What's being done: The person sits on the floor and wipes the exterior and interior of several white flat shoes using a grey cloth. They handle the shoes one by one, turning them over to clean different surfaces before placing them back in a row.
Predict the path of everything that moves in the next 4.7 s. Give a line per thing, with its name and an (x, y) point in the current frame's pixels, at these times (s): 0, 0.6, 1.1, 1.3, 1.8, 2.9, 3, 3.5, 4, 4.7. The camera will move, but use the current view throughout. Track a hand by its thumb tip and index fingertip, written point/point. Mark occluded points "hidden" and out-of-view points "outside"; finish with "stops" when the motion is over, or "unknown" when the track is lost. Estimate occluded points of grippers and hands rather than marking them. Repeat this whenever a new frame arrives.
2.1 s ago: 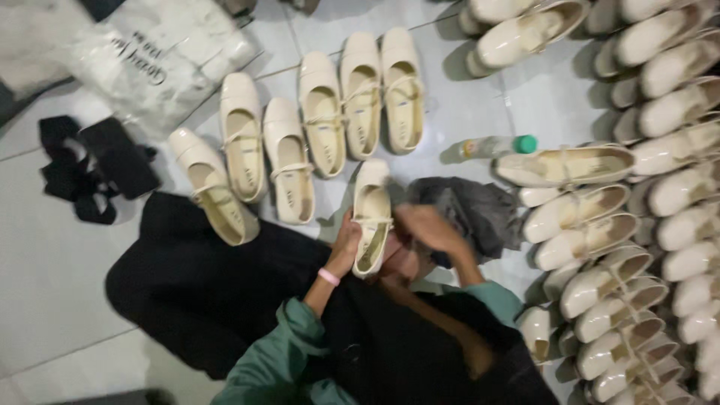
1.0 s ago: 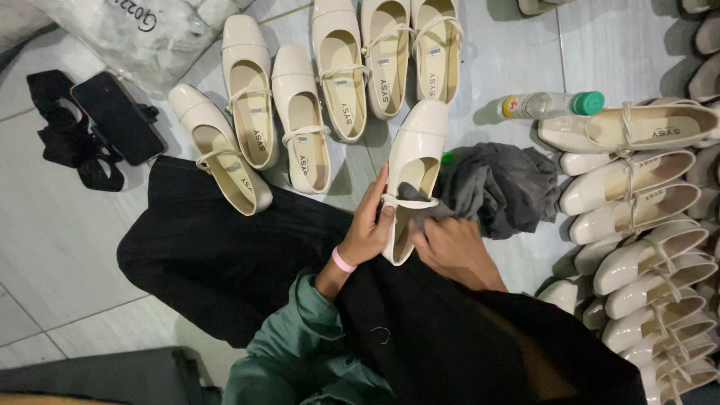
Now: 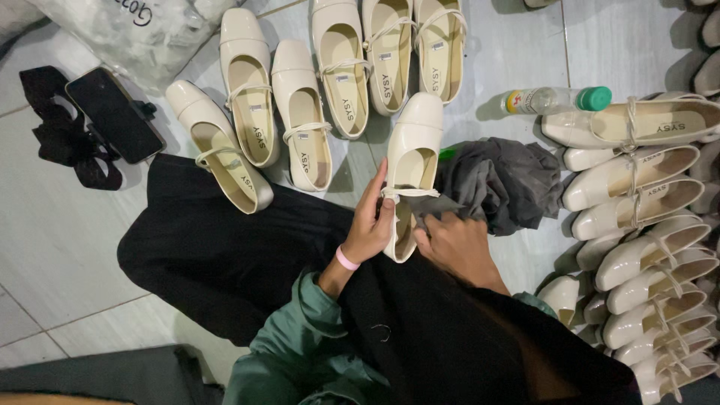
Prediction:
white flat shoe with strap: (411, 175) (410, 178) (413, 178) (411, 179) (413, 177) (400, 173) (401, 173) (399, 169) (470, 106) (479, 30)
white flat shoe with strap: (439, 40) (439, 40) (439, 40) (439, 40) (439, 40) (439, 40) (439, 40) (439, 40) (439, 40) outside
left hand: (390, 198)/(383, 162) (392, 198)/(384, 163) (391, 199)/(386, 163) (390, 197)/(386, 163) (391, 198)/(386, 164) (405, 217)/(373, 158) (405, 221)/(373, 156) (395, 213)/(370, 154) (452, 133)/(444, 101) (464, 88)/(444, 51)
right hand: (417, 228)/(428, 222) (418, 228)/(430, 223) (421, 227)/(437, 229) (424, 226)/(435, 222) (414, 220)/(429, 223) (466, 207)/(461, 198) (461, 209)/(456, 205) (513, 192)/(499, 202) (537, 188)/(526, 198) (532, 186)/(519, 195)

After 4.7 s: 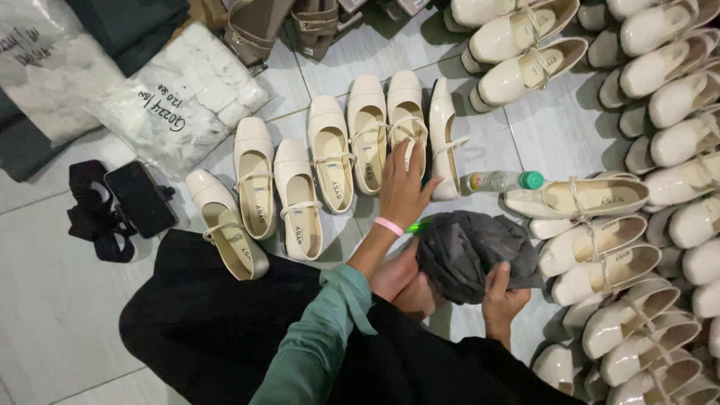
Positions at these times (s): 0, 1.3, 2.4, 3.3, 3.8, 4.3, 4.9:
white flat shoe with strap: (444, 138) (444, 138) (444, 138) (471, 151) stops
white flat shoe with strap: (406, 124) (410, 160) (409, 154) (418, 134) stops
white flat shoe with strap: (531, 71) (531, 71) (531, 71) (531, 71) (531, 71) (456, 117) (399, 268)
grey cloth: (477, 254) (480, 247) (477, 246) (496, 258) (488, 258) (491, 251) (507, 231)
clear plastic bottle with green cap: (503, 181) (503, 181) (503, 181) (538, 193) (610, 246) (638, 273) (613, 176)
left hand: (437, 180)/(419, 152) (428, 202)/(416, 183) (403, 200)/(404, 171) (454, 193)/(456, 164) (501, 116)/(465, 111) (389, 93)/(385, 85) (358, 250)/(422, 258)
right hand: (505, 260)/(495, 269) (461, 259)/(457, 269) (447, 261)/(444, 266) (508, 191)/(527, 187) (603, 246)/(589, 238) (599, 258)/(592, 250) (632, 178)/(612, 176)

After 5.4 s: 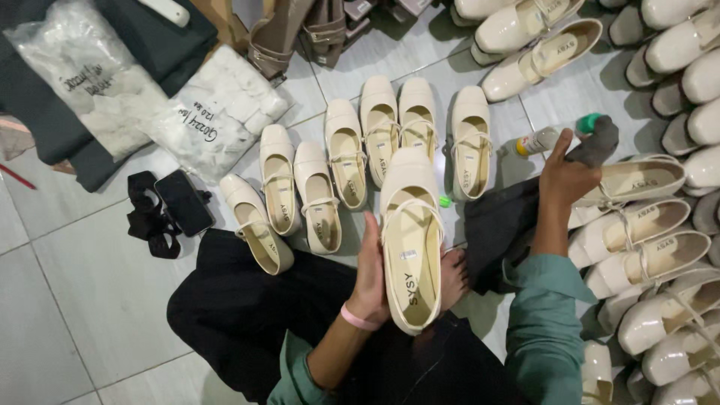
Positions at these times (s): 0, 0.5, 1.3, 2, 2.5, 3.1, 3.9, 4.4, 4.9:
white flat shoe with strap: (411, 239) (405, 211) (411, 217) (416, 226) (420, 227) (421, 235) (389, 237) (384, 236) (380, 232)
grey cloth: (512, 216) (513, 237) (471, 214) (472, 205) (471, 220) (481, 206) (476, 229) (484, 210) (483, 216)
left hand: (366, 214)/(428, 213) (362, 209)/(392, 184) (366, 236)/(394, 186) (392, 248)/(396, 192) (389, 241)/(404, 197) (388, 247)/(401, 201) (344, 224)/(403, 232) (344, 215)/(404, 236) (346, 211)/(404, 233)
right hand: (567, 134)/(581, 139) (545, 228)/(559, 217) (441, 234)/(462, 216) (452, 215)/(486, 208) (445, 238)/(462, 211) (455, 214)/(475, 206) (430, 261)/(443, 237) (441, 209)/(456, 214) (431, 223)/(456, 238)

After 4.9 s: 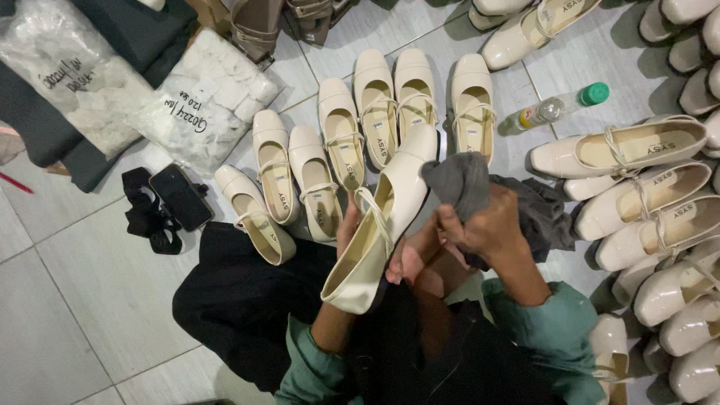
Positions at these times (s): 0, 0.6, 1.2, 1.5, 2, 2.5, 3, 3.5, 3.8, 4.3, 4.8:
white flat shoe with strap: (380, 219) (381, 219) (413, 233) (412, 224) (419, 213) (414, 205) (414, 228) (412, 238) (416, 234) (387, 191) (390, 186)
grey cloth: (489, 197) (484, 215) (504, 207) (497, 209) (503, 205) (490, 214) (509, 207) (513, 227) (503, 232) (503, 212) (491, 214)
left hand: (344, 198)/(405, 218) (345, 197)/(403, 222) (396, 263)/(399, 196) (418, 268)/(400, 190) (426, 256)/(398, 192) (419, 244)/(395, 196) (420, 261)/(392, 221) (411, 266)/(394, 232) (416, 270)/(398, 224) (336, 178)/(400, 171) (354, 169)/(399, 176)
right hand: (435, 206)/(462, 221) (421, 251)/(456, 233) (468, 218)/(467, 192) (443, 227)/(454, 208) (462, 212)/(471, 198) (435, 231)/(465, 192) (464, 216)/(461, 199) (473, 252)/(479, 224) (466, 259)/(471, 226) (470, 182)/(446, 179) (428, 219)/(420, 201)

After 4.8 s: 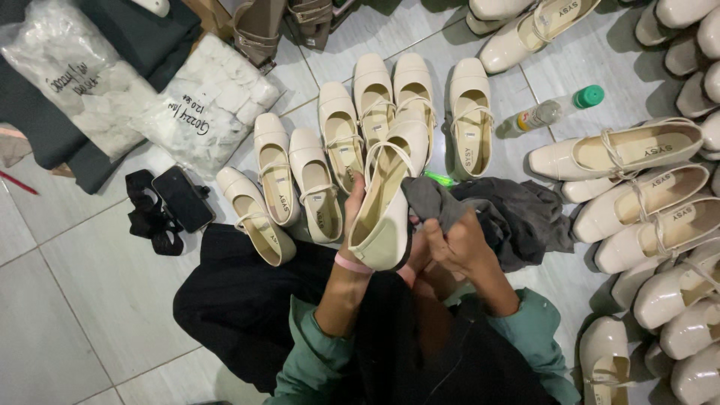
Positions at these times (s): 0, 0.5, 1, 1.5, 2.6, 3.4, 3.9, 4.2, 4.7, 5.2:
white flat shoe with strap: (390, 189) (399, 185) (412, 184) (395, 175) (352, 155) (400, 161) (391, 174) (391, 182) (416, 184) (405, 271)
grey cloth: (489, 216) (490, 226) (492, 212) (499, 218) (495, 226) (491, 224) (510, 220) (522, 207) (509, 212) (702, 287)
clear plastic bottle with green cap: (552, 110) (552, 110) (552, 110) (552, 110) (552, 110) (552, 110) (552, 110) (552, 110) (560, 112) outside
left hand: (355, 172)/(399, 179) (381, 170)/(404, 164) (393, 163)/(416, 158) (360, 160)/(398, 145) (331, 191)/(314, 156) (347, 155)/(387, 134) (352, 196)/(410, 174) (359, 185)/(410, 186) (390, 189)/(412, 181) (419, 286)/(390, 240)
right hand: (427, 221)/(420, 203) (419, 248)/(437, 246) (430, 224)/(454, 231) (438, 228)/(451, 228) (429, 249)/(432, 230) (427, 277)/(445, 260) (565, 191)/(574, 176) (572, 117)/(622, 120) (551, 109)/(592, 105) outside

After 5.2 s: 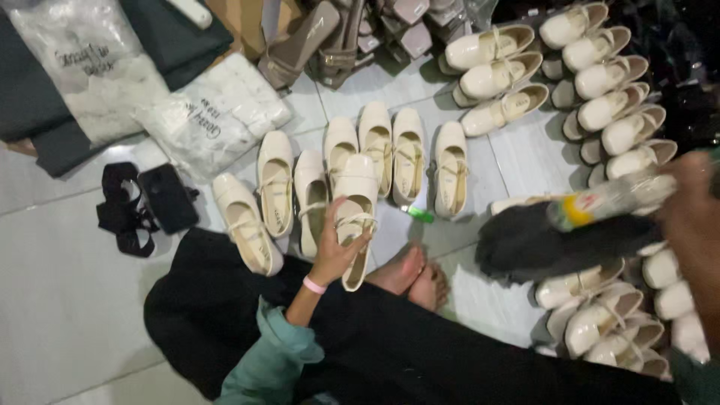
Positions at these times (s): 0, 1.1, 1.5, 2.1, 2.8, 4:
white flat shoe with strap: (354, 220) (373, 300) (373, 340) (386, 277) (396, 263) (397, 256)
grey cloth: (551, 242) (532, 202) (518, 222) (513, 184) (457, 207) (462, 198)
clear plastic bottle with green cap: (613, 198) (690, 128) (633, 131) (480, 144) (468, 120) (468, 120)
left hand: (364, 231)/(344, 198) (378, 317)/(336, 264) (376, 357)/(337, 300) (377, 285)/(361, 248) (384, 277)/(377, 243) (390, 270)/(377, 236)
right hand: (658, 188)/(648, 195) (716, 160)/(682, 129) (707, 126)/(676, 131) (485, 120)/(493, 133) (407, 281)/(419, 278) (411, 260)/(421, 258)

